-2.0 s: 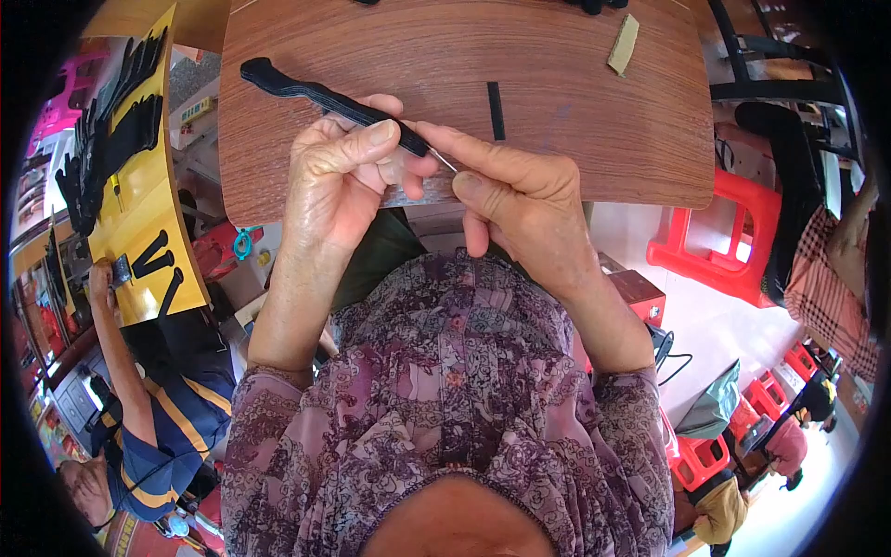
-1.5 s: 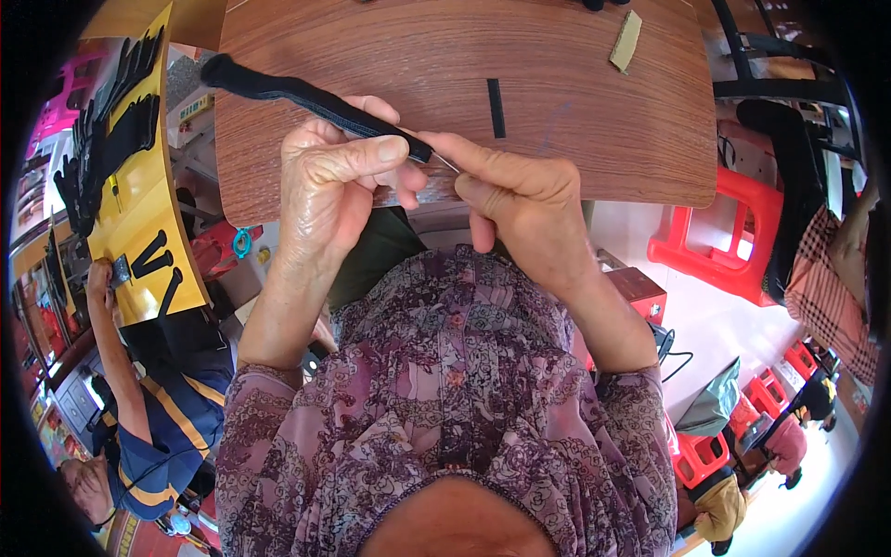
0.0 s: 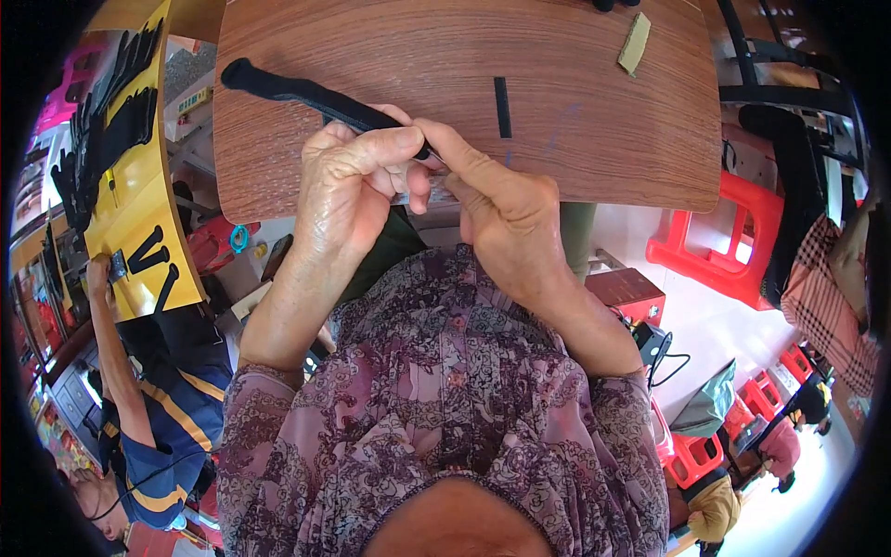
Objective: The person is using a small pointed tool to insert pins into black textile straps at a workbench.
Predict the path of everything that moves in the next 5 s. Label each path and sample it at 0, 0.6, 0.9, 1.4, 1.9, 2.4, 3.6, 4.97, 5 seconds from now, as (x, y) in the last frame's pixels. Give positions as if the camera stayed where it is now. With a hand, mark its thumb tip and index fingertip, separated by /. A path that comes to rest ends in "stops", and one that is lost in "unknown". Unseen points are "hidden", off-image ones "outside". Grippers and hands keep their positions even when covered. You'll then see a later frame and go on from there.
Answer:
small pointed metal tool: (440, 162) (441, 147) (439, 145) (431, 145) (424, 145) (421, 117) (402, 124) (382, 144) (379, 147)
bunch of black straps: (326, 100) (343, 98) (342, 94) (348, 84) (362, 62) (386, 59) (407, 67) (426, 43) (426, 40)
left hand: (406, 127)/(412, 125) (394, 112)/(407, 110) (388, 111)/(404, 112) (414, 144)/(379, 113) (405, 143)/(387, 95) (372, 131)/(355, 81) (386, 150)/(351, 80) (380, 134)/(398, 95) (379, 135)/(400, 95)
right hand: (457, 181)/(430, 133) (453, 161)/(428, 115) (447, 167)/(419, 118) (463, 156)/(438, 111) (438, 166)/(418, 123) (426, 145)/(413, 109) (417, 140)/(425, 132) (402, 148)/(410, 146) (399, 151)/(407, 150)

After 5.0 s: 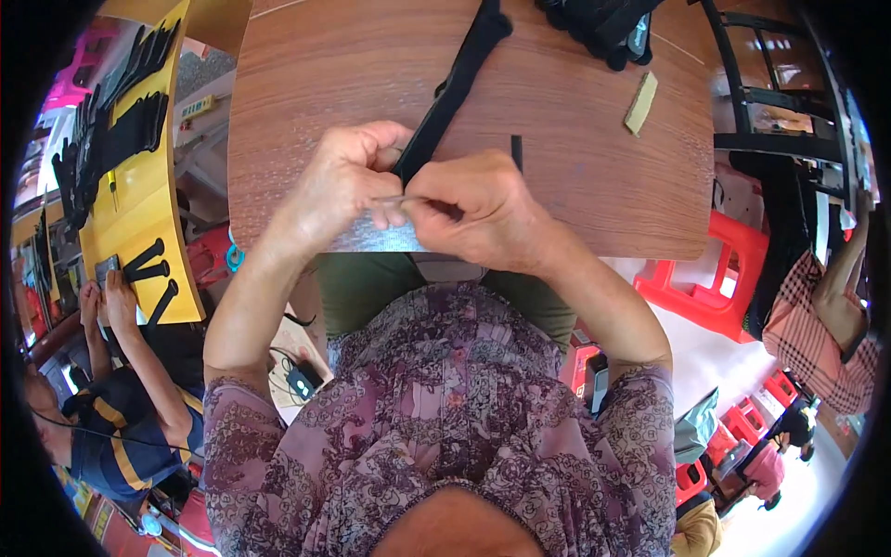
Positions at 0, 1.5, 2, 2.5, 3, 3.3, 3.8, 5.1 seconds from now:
small pointed metal tool: (401, 199) (535, 47) outside outside (396, 63) hidden hidden hidden
bunch of black straps: (451, 95) (332, 114) (159, 137) (190, 128) (225, 99) (260, 73) (326, 95) (258, 144)
black strap with buckle: hidden (475, 40) (507, 17) outside outside outside stops
black strap with buckle: hidden hidden hidden hidden hidden hidden (310, 186) (280, 123)
left hand: (398, 184)/(420, 145) (275, 186)/(327, 147) (165, 229)/(178, 175) (207, 222)/(223, 156) (252, 202)/(266, 130) (299, 157)/(305, 123) (329, 220)/(344, 180) (284, 221)/(299, 208)
right hand: (419, 204)/(428, 205) (534, 31)/(533, 17) (612, 15)/(618, 7) outside (431, 55)/(428, 49) (378, 137)/(366, 95) (340, 163)/(351, 154) (345, 17)/(352, 18)

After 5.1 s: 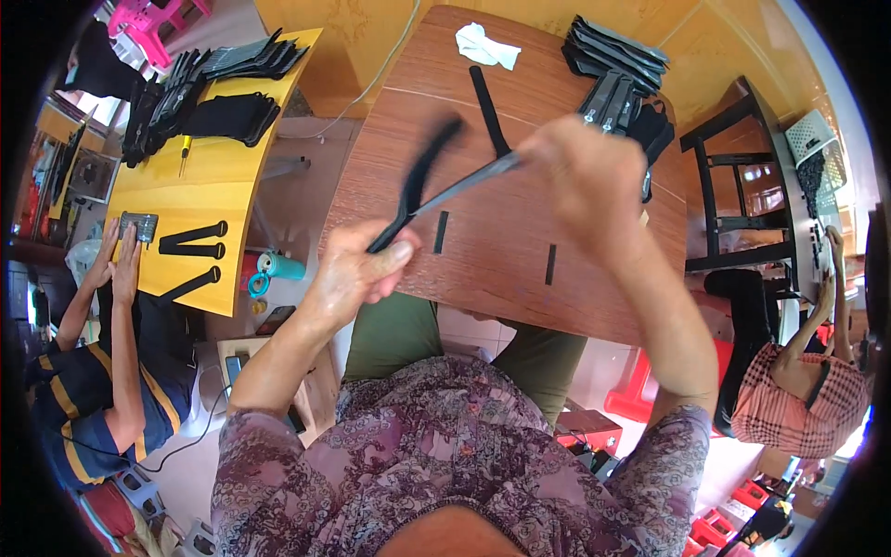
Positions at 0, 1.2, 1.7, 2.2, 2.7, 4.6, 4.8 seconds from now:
small pointed metal tool: hidden hidden (434, 162) (446, 193) (464, 241) (517, 274) (514, 274)
bunch of black straps: (414, 188) (286, 218) (320, 185) (360, 175) (389, 174) (444, 197) (440, 197)
black strap with buckle: (466, 182) outside (441, 102) (447, 139) stops
left hand: (418, 247)/(417, 246) (316, 256)/(332, 263) (316, 203)/(367, 214) (347, 175)/(394, 182) (381, 159)/(416, 158) (488, 233)/(483, 218) (484, 235)/(478, 218)
right hand: (530, 147)/(532, 149) outside (449, 161)/(461, 159) (449, 154)/(472, 151) (477, 268)/(466, 238) (522, 289)/(515, 246) (520, 289)/(511, 246)

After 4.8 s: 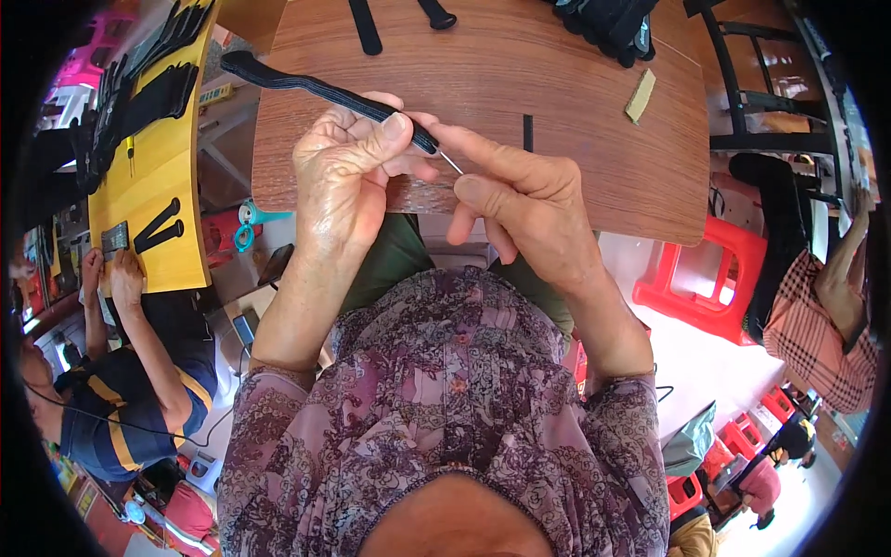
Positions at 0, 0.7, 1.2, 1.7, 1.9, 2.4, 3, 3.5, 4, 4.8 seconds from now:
small pointed metal tool: (452, 164) (436, 160) (432, 156) (427, 151) (429, 156) (426, 156) (420, 148) (408, 158) (401, 162) (391, 169)
bunch of black straps: (331, 93) (266, 119) (257, 129) (307, 108) (308, 117) (312, 121) (284, 141) (298, 124) (312, 122) (275, 146)
left hand: (400, 122)/(395, 103) (401, 134)/(374, 104) (388, 129)/(362, 99) (387, 121)/(383, 105) (393, 130)/(390, 117) (381, 128)/(379, 117) (386, 137)/(373, 118) (363, 131)/(372, 128) (353, 145)/(358, 141) (352, 154)/(349, 133)
right hand: (465, 184)/(442, 128) (444, 178)/(420, 137) (440, 164)/(413, 122) (443, 165)/(420, 124) (444, 170)/(423, 124) (435, 176)/(411, 124) (428, 166)/(403, 122) (410, 180)/(388, 129) (404, 180)/(379, 145) (399, 192)/(373, 137)

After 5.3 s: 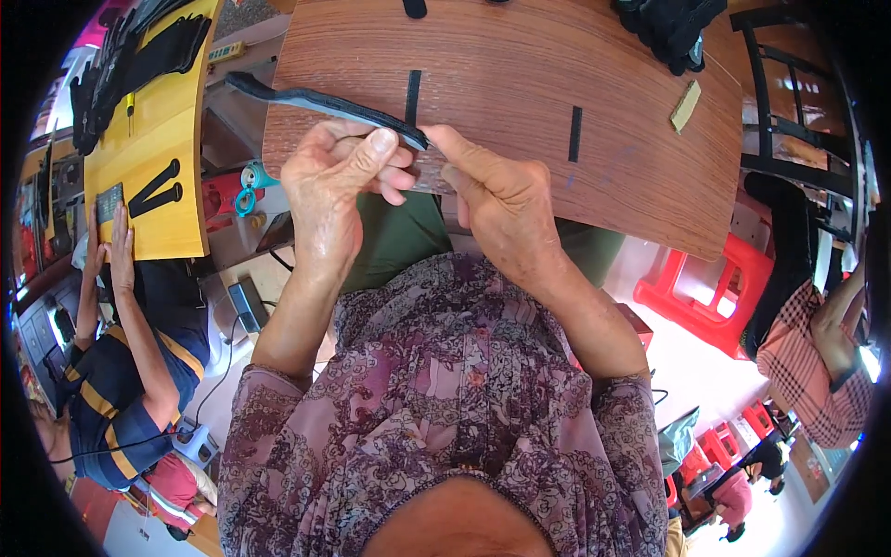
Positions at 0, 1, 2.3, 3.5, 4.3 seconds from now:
small pointed metal tool: (421, 150) (401, 160) (382, 163) (359, 184) (331, 195)
bunch of black straps: (329, 104) (326, 77) (344, 77) (339, 82) (279, 79)
left hand: (395, 135)/(391, 135) (383, 159)/(380, 102) (381, 178)/(338, 70) (360, 159)/(355, 85) (335, 183)/(325, 106)
right hand: (453, 168)/(430, 128) (409, 166)/(380, 153) (394, 177)/(418, 169) (382, 174)/(393, 167) (371, 196)/(378, 177)

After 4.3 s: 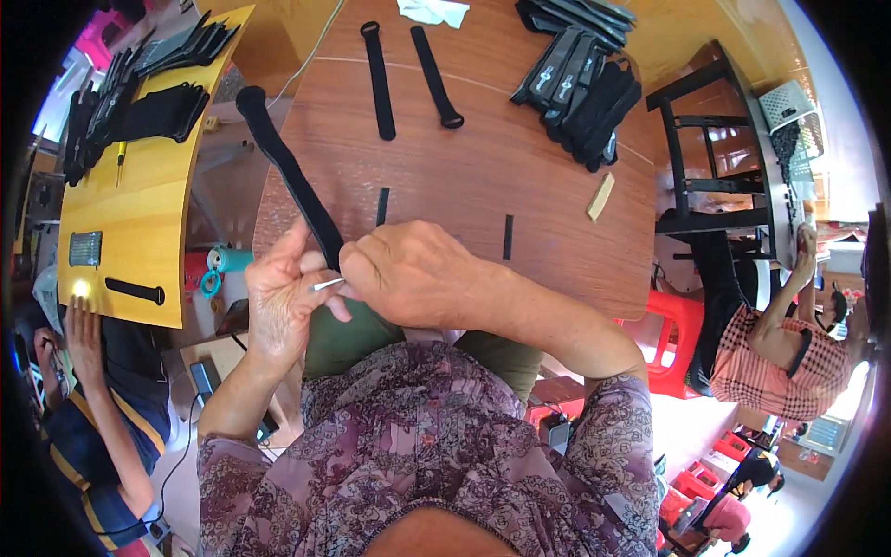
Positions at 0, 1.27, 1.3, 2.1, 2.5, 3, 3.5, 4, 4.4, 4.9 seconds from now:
small pointed metal tool: (330, 283) (349, 281) (351, 277) (383, 279) (399, 286) (404, 288) (412, 319) (488, 296) (464, 311) (441, 325)
bunch of black straps: (295, 178) (322, 195) (330, 192) (339, 221) (350, 237) (362, 243) (376, 227) (396, 254) (442, 221) (449, 189)
black strap with buckle: hidden hidden hidden hidden hidden hidden hidden (395, 322) (402, 322) (430, 288)
left hand: (339, 272)/(325, 207) (339, 272)/(344, 226) (336, 274)/(342, 228) (359, 323)/(354, 241) (357, 359)/(347, 257) (346, 362)/(338, 268) (352, 346)/(346, 261) (348, 377)/(357, 309) (414, 322)/(432, 280) (428, 287)/(435, 243)
right hand: (361, 286)/(370, 270) (365, 278)/(365, 268) (366, 277)/(363, 269) (353, 322)/(360, 314) (359, 351)/(374, 338) (362, 348)/(375, 341) (364, 358)/(379, 334) (423, 326)/(430, 315) (411, 366)/(417, 351) (439, 314)/(446, 295)

